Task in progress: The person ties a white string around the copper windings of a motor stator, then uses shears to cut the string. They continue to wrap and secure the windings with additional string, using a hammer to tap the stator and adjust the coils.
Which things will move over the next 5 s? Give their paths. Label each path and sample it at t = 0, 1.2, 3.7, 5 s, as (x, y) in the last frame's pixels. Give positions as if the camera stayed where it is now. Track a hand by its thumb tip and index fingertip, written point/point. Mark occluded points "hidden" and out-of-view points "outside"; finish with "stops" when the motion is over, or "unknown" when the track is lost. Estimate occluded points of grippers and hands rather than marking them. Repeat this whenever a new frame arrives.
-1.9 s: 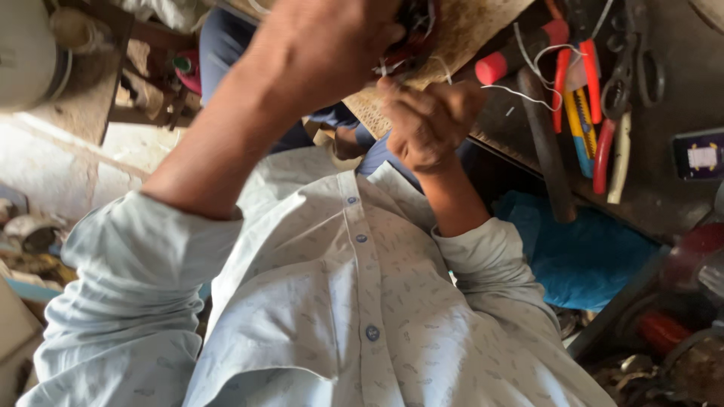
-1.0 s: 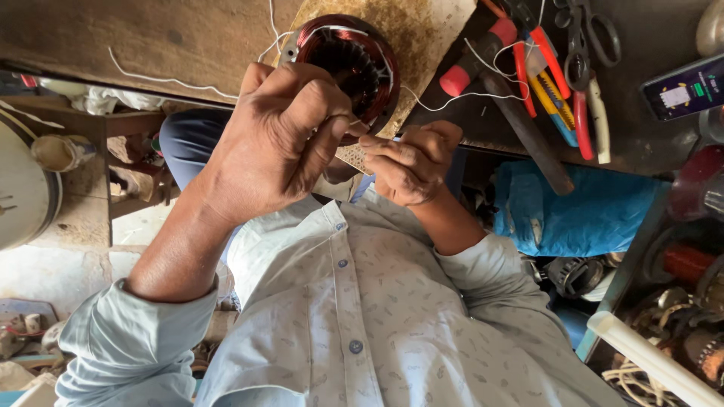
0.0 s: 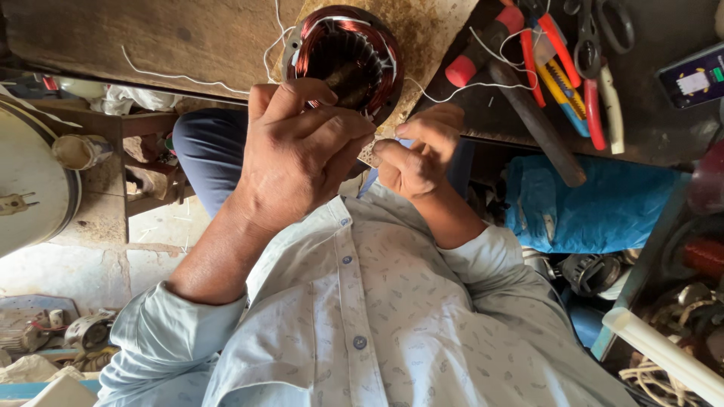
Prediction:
white lacing string: (452, 95) (450, 94) hidden outside
smartphone: (692, 77) (692, 77) outside outside
right hand: (377, 144)/(380, 146) (403, 141)/(408, 123) outside outside

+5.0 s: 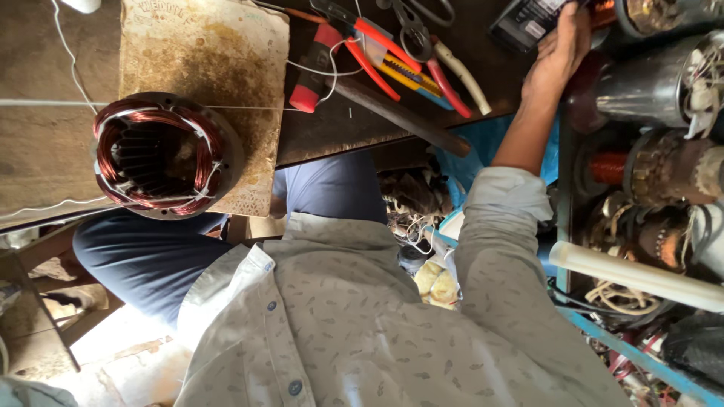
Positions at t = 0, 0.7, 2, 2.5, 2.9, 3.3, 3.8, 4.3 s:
white lacing string: (57, 103) (57, 109) (313, 215) (326, 325) (327, 271) (210, 236) (154, 276) (233, 185)
copper wire needle: hidden hidden hidden hidden hidden hidden (230, 294) (227, 148)
left hand: (66, 238)/(41, 228) (75, 245)/(42, 235) (92, 282)/(46, 271) (105, 284)/(55, 273) (106, 275)/(50, 261) (241, 303)/(206, 265) (221, 289)/(216, 286) (127, 309)/(81, 300)

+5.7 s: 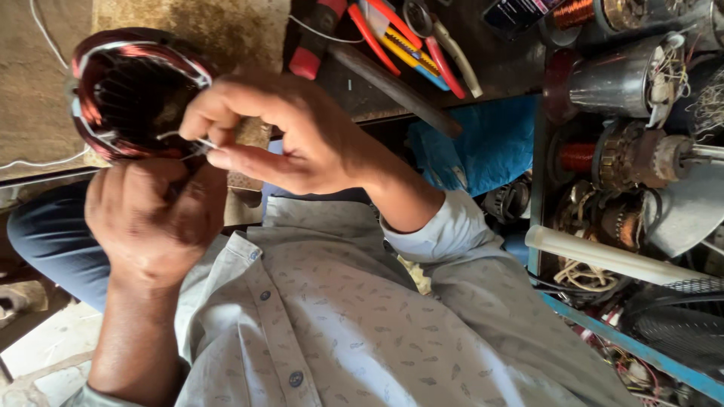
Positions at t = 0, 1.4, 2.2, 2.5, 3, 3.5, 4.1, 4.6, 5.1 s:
motor stator with copper windings: (145, 96) (156, 100) (154, 106) (163, 101) (138, 100) (123, 104) (160, 89) (147, 106) (159, 91)
white lacing string: (198, 147) (222, 154) (324, 182) (322, 183) (233, 179) (272, 173) (282, 155) (293, 177) (267, 184)
left hand: (217, 162)/(206, 163) (238, 193)/(228, 164) (149, 196)/(102, 157) (235, 163)/(163, 116) (187, 200)/(174, 144) (185, 168)/(179, 161) (201, 180)/(193, 160) (197, 157)/(175, 134) (185, 156)/(181, 167)
right hand: (221, 159)/(207, 138) (277, 169)/(281, 144) (394, 234)/(404, 219) (373, 183)/(380, 156) (245, 215)/(232, 205) (295, 189)/(288, 197) (298, 167)/(303, 174) (290, 119)/(291, 146) (289, 172)/(293, 193)

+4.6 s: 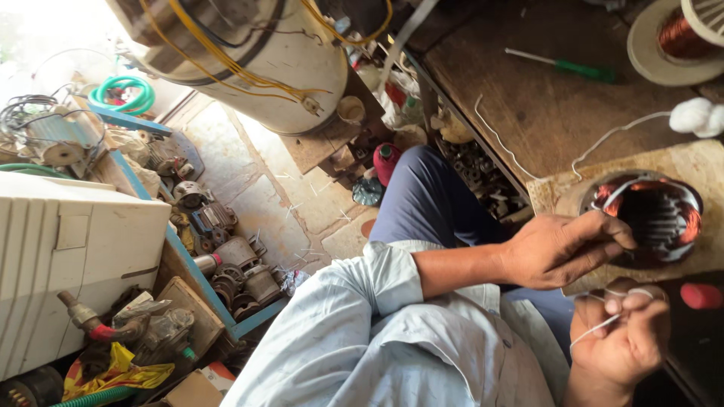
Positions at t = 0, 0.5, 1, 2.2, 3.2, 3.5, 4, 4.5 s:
motor stator with copper windings: (645, 220) (638, 216) (635, 216) (624, 230) (625, 226) (627, 224) (643, 241) (625, 227)
white lacing string: (600, 324) (578, 303) (607, 325) (622, 354) stops
red-tipped hammer: (701, 296) (701, 296) (701, 296) outside (711, 324) (722, 330) outside outside
left hand: (619, 259)/(634, 242) (584, 242)/(579, 244) (579, 269)/(601, 277) (583, 283)/(596, 297) (581, 271)/(595, 286) (586, 270)/(599, 281) (590, 291)/(609, 307) (585, 279)/(600, 291)
right hand: (659, 307)/(629, 314) (609, 321)/(589, 330) (572, 394)/(611, 370) outside outside outside outside outside

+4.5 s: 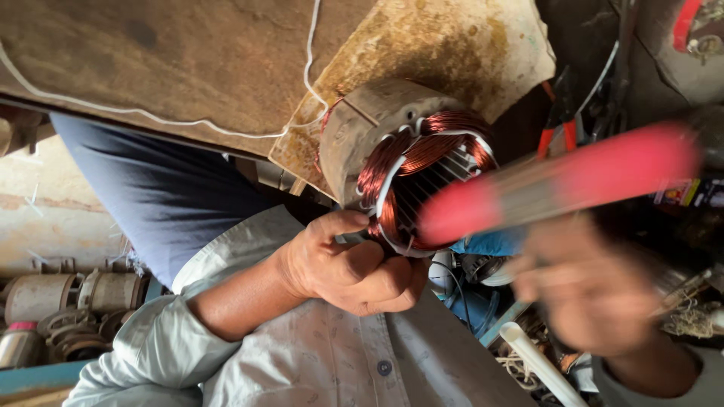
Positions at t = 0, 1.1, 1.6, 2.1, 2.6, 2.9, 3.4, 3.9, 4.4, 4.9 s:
motor stator with copper windings: (407, 164) (412, 158) (411, 157) (416, 168) (406, 172) (410, 208) (416, 232) (435, 241) (446, 235) (419, 219)
white lacing string: (446, 271) (446, 271) (446, 271) (446, 271) (446, 271) (417, 257) (372, 219) (429, 222) (437, 250) (450, 287)
red-tipped hammer: (549, 198) (506, 324) (566, 246) (535, 226) (527, 103) (520, 142) (510, 196) stops
left hand: (394, 254)/(412, 264) (390, 250)/(398, 262) (389, 252)/(398, 261) (385, 266)/(394, 272) (387, 285)/(403, 277) (388, 270)/(397, 279) (381, 257)/(380, 259) (400, 248)/(423, 247) (396, 250)/(424, 250) (408, 249)/(424, 251)
right hand: (568, 277)/(576, 234) (501, 339)/(495, 305) (538, 302)/(545, 258) (562, 301)/(550, 261) (514, 148)/(545, 126) (428, 228)/(429, 226) (380, 285)/(380, 258) (477, 309)/(451, 297) (511, 354)/(472, 326) (523, 369)/(480, 325)

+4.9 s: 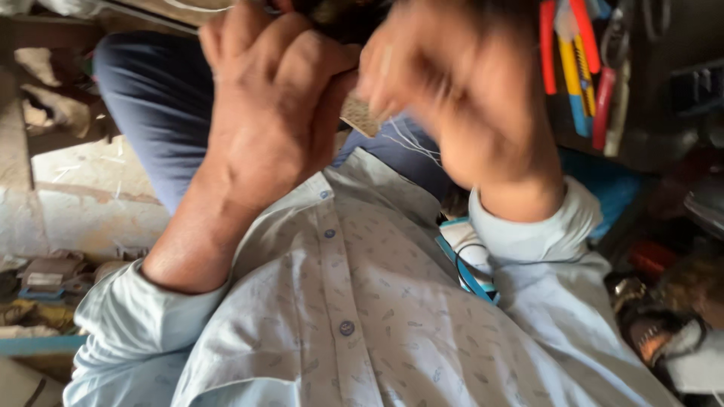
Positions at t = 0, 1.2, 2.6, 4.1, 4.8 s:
motor stator with copper windings: (339, 17) (350, 30) (353, 27) (358, 34) outside
white lacing string: (413, 141) (417, 150) (447, 30) hidden (375, 141)
copper wire needle: hidden hidden (388, 63) (342, 63) hidden
left hand: (346, 77)/(351, 58) (322, 80)/(348, 52) (340, 128)/(350, 110) (337, 139)/(352, 121) (341, 91)/(320, 69)
right hand: (397, 61)/(399, 102) (436, 184)/(438, 179) (438, 66)/(419, 25) (399, 56)/(363, 40) (385, 143)/(397, 140)

